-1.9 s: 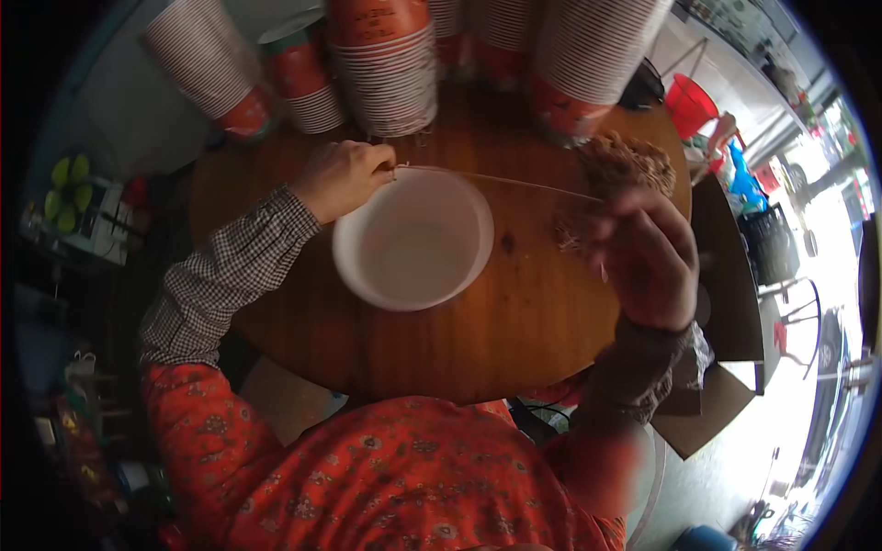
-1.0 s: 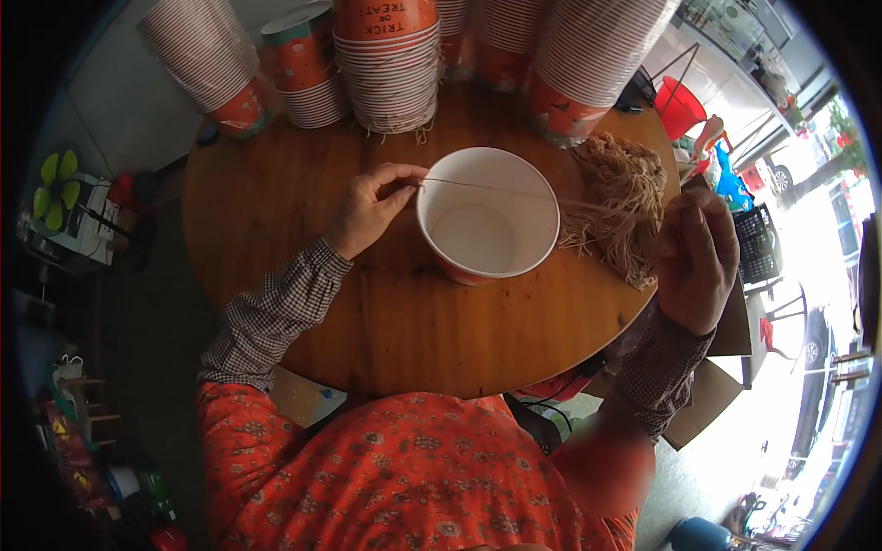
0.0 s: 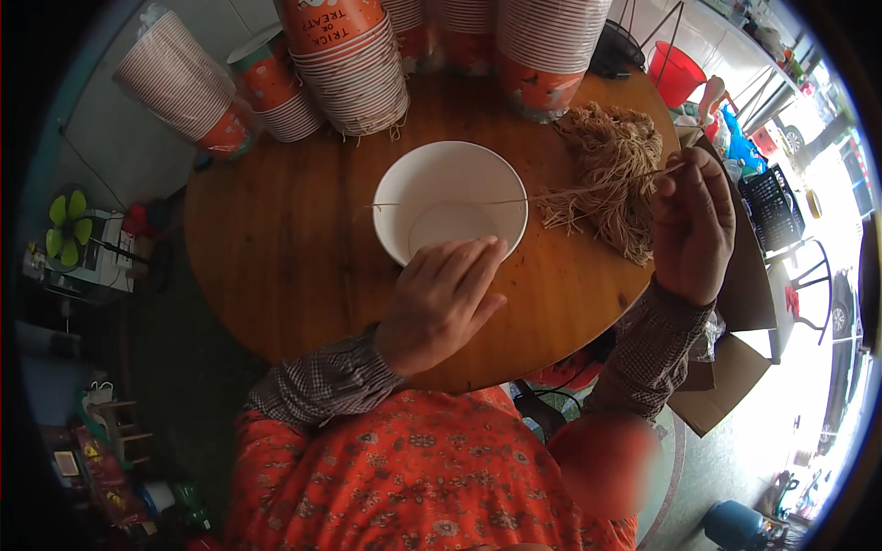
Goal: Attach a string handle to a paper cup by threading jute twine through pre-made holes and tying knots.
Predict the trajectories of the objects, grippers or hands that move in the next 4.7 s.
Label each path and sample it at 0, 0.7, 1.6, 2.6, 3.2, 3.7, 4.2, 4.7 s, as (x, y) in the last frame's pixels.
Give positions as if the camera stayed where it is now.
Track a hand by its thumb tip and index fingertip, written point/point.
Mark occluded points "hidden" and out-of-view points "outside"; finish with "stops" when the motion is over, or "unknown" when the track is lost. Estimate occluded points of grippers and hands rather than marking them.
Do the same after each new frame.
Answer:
orange Halloween paper cup: (451, 211) (445, 229) (442, 227) (423, 228) (428, 220) stops
strand of jute twine: (524, 200) (475, 235) (469, 234) (473, 189) (453, 173) stops
left hand: (490, 291)/(502, 259) (367, 182)/(366, 148) (466, 292)/(476, 259) (399, 250)/(396, 242) (394, 260)/(398, 229) (408, 270)/(412, 240) (411, 276)/(416, 242) (418, 275)/(421, 246)
right hand: (694, 175)/(685, 148) (572, 204)/(567, 195) (527, 283)/(526, 278) (550, 220)/(558, 218) (439, 273)/(453, 264) stops

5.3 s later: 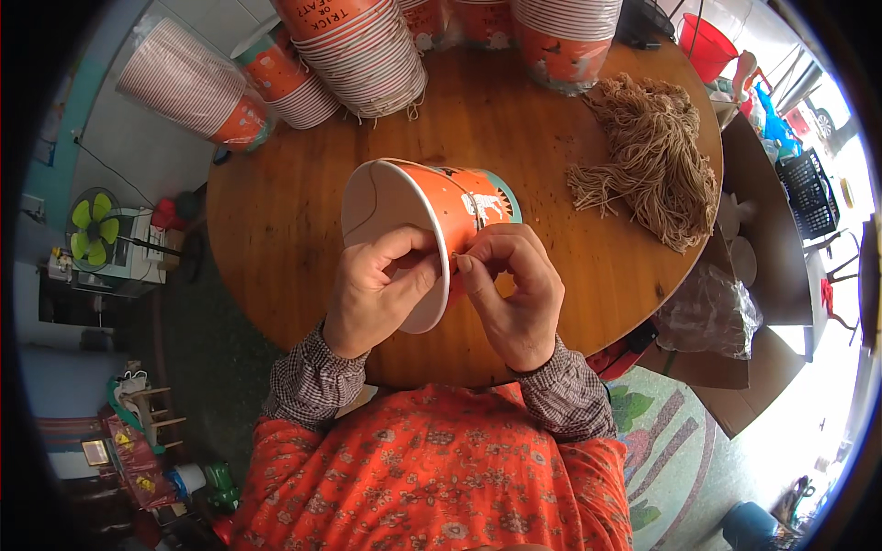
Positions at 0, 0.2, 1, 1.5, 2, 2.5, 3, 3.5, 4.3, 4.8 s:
orange Halloween paper cup: (427, 220) (430, 217) (392, 201) stops
strand of jute twine: (430, 169) (427, 162) (415, 165) (427, 201) (456, 201) (459, 189) (473, 192) (475, 184) (468, 166) (472, 177)
left hand: (440, 257)/(445, 245) (439, 249)/(440, 237) (382, 183)/(393, 193) (413, 189)/(421, 185) (442, 198)/(445, 184) (445, 177)/(455, 154) (476, 202)/(485, 190) (471, 185)/(479, 180) (423, 162)/(437, 101) (460, 181)/(467, 173)
right hand: (465, 261)/(475, 258) (466, 254)/(476, 248) (477, 206)/(475, 186) (456, 204)/(446, 193) (479, 197)/(478, 174) (477, 201)/(473, 184) (485, 195)/(479, 181) (486, 185)/(491, 175) (473, 171)/(474, 164) (473, 157)/(474, 152)

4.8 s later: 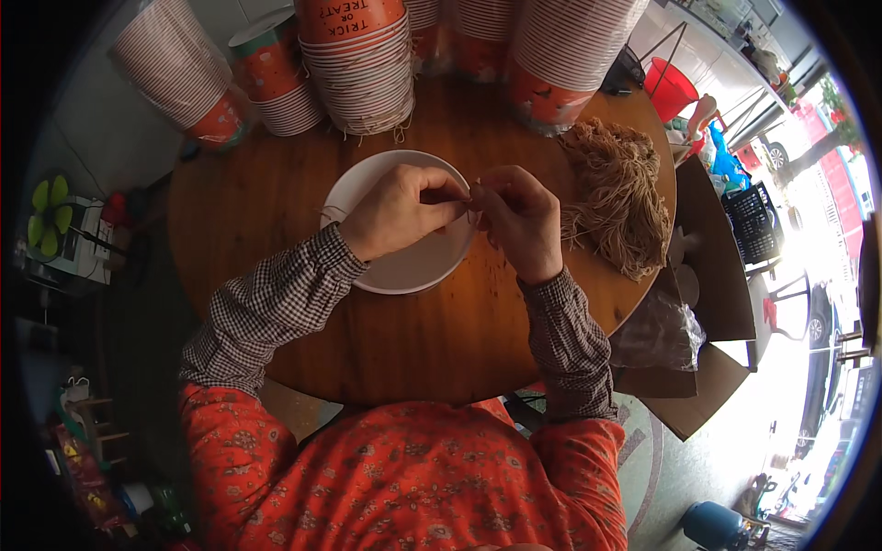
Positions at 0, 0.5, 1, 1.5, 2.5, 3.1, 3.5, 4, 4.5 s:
strand of jute twine: (471, 209) (468, 205) (469, 196) (461, 200) (464, 188) (452, 194) stops
left hand: (460, 211)/(465, 205) (462, 202)/(466, 188) (458, 201)/(463, 194) (453, 195)/(458, 188) (453, 186)/(457, 192) (447, 186)/(450, 182) (447, 198)/(449, 195) (443, 190)/(448, 187) (440, 198)/(441, 193)
right hand: (476, 191)/(476, 186) (474, 186)/(475, 186) (474, 186)/(468, 185) (470, 208)/(469, 173) (476, 208)/(481, 190) (462, 210)/(468, 198) stops

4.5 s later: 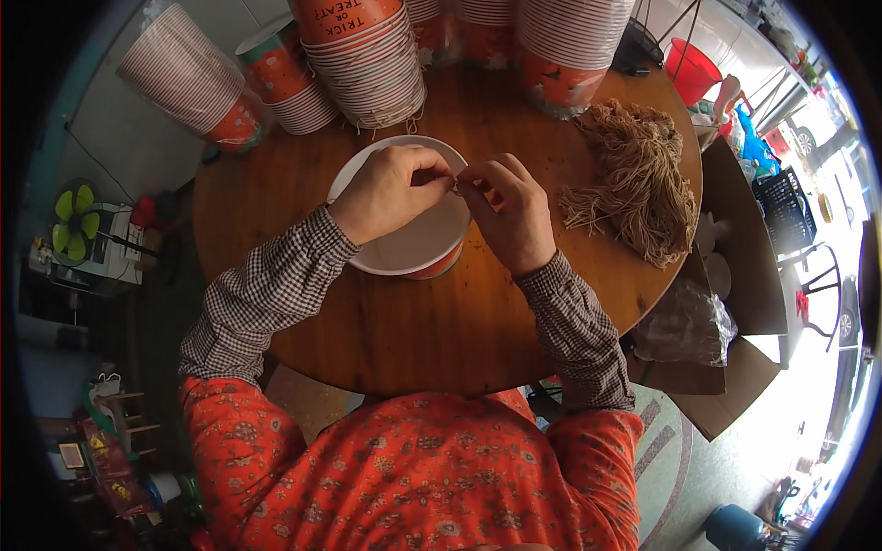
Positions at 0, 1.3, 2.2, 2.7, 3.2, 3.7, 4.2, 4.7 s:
strand of jute twine: (456, 185) (465, 184) (471, 180) (472, 177) (474, 185) (472, 186) (469, 185) (475, 190)
left hand: (445, 185)/(447, 180) (448, 173)/(462, 176) (469, 180)/(469, 175) (463, 178)/(467, 169) (465, 185)/(473, 180) (462, 193)/(470, 191) (461, 178)/(465, 182) (466, 191)/(469, 183)
right hand: (466, 190)/(467, 178) (474, 200)/(479, 188) (476, 202)/(481, 191) (478, 198)/(485, 187) (480, 196)/(487, 185) (483, 199)/(490, 188) (478, 199)/(487, 191) (483, 193)/(490, 187)

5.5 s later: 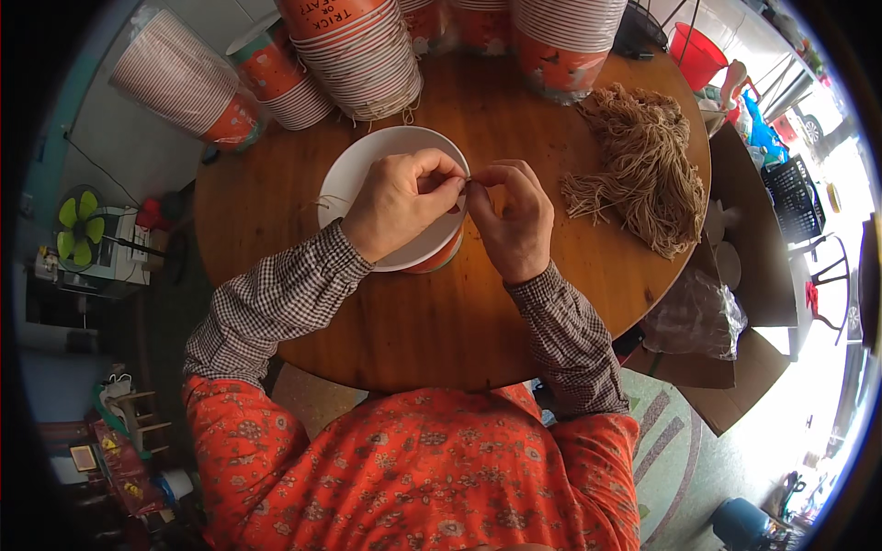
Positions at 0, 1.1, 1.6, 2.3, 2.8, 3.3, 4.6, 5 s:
left hand: (459, 184)/(458, 181) (459, 181)/(459, 173) (452, 172)/(454, 170) (462, 184)/(466, 179) (460, 179)/(465, 177) (474, 176)/(474, 172) (470, 192)/(469, 189) (460, 178)/(462, 174)
right hand: (472, 190)/(479, 180) (471, 189)/(473, 187) (466, 188)/(469, 173) (475, 192)/(480, 184) (478, 187)/(483, 178) (472, 186)/(475, 182) (501, 169)/(497, 171) (483, 172)/(481, 171)

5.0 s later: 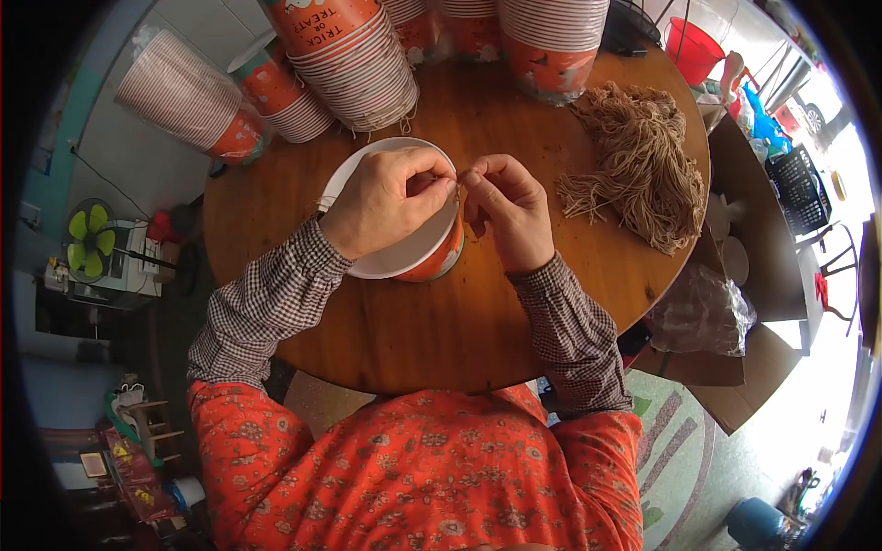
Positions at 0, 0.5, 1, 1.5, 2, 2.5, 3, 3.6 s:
orange Halloween paper cup: (393, 211) (392, 221) (393, 229) (388, 230) (393, 230) (393, 230) (396, 224) (395, 223)
strand of jute twine: (458, 189) (456, 192) (459, 193) (445, 199) (445, 197) (446, 192) (442, 204) (458, 205)
left hand: (449, 183)/(450, 180) (443, 190)/(440, 188) (454, 194)/(457, 195) (439, 184)/(440, 185) (435, 187)/(434, 187) (439, 179)/(444, 172) (439, 182)/(447, 169) (448, 198)/(456, 183)
right hand: (471, 177)/(469, 176) (468, 182)/(466, 181) (467, 183)/(465, 187) (454, 210)/(464, 190) (462, 208)/(475, 193) (459, 205)/(460, 190) (457, 214)/(460, 206) (471, 217)/(465, 198)

